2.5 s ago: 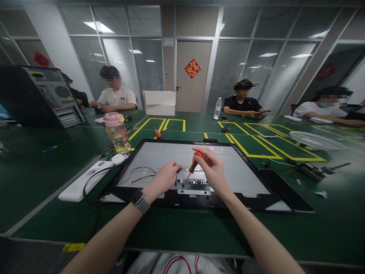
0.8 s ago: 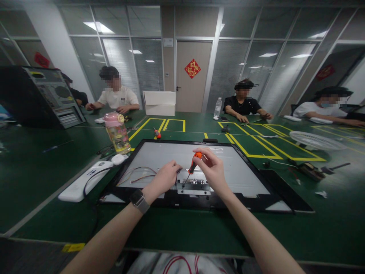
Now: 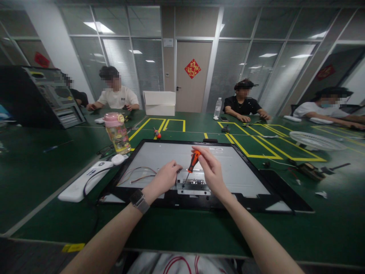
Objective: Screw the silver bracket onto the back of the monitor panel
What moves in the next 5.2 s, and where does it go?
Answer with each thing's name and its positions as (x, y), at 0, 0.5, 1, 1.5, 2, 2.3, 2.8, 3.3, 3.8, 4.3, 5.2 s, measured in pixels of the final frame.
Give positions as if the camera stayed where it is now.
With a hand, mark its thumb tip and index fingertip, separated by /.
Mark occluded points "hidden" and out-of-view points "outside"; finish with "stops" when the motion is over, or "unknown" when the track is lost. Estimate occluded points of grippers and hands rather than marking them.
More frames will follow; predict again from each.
right hand: (199, 156)/(192, 149) (195, 158)/(193, 152) (195, 157)/(192, 151) (198, 156)/(192, 148) (201, 155)/(193, 149) (197, 156)/(193, 153) (200, 153)/(194, 152) (199, 154)/(195, 157) stops

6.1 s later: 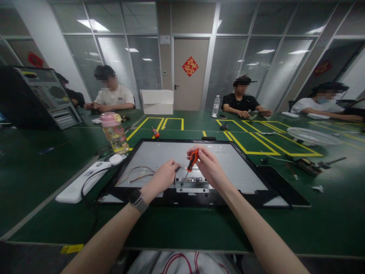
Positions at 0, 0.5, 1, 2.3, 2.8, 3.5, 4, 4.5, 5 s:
right hand: (198, 152)/(193, 151) (197, 151)/(190, 149) (195, 154)/(189, 150) (194, 155)/(190, 151) (197, 151)/(190, 146) (197, 152)/(190, 146) (193, 158)/(195, 159) (198, 152)/(195, 155) (201, 149)/(195, 153)

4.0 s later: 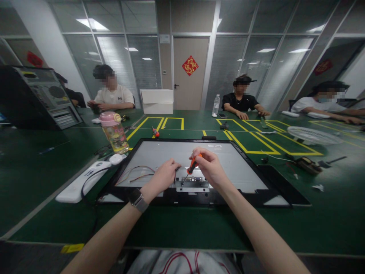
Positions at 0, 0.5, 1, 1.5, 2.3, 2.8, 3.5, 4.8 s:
right hand: (193, 157)/(195, 158) (198, 152)/(195, 155) (201, 148)/(195, 152) (197, 152)/(191, 150) (199, 152)/(196, 152) (198, 151)/(191, 146) (199, 150)/(193, 149) (193, 153)/(193, 151)

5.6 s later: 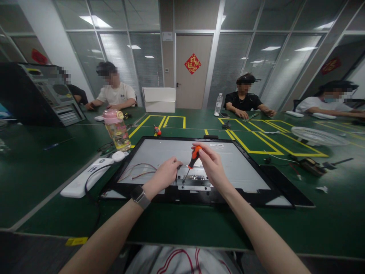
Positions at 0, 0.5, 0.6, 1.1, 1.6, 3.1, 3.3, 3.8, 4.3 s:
right hand: (198, 151)/(194, 146) (198, 153)/(197, 151) (200, 152)/(197, 151) (198, 153)/(196, 152) (202, 148)/(195, 146) (197, 151)/(193, 148) (199, 150)/(192, 148) (197, 154)/(189, 152) (195, 154)/(194, 149)

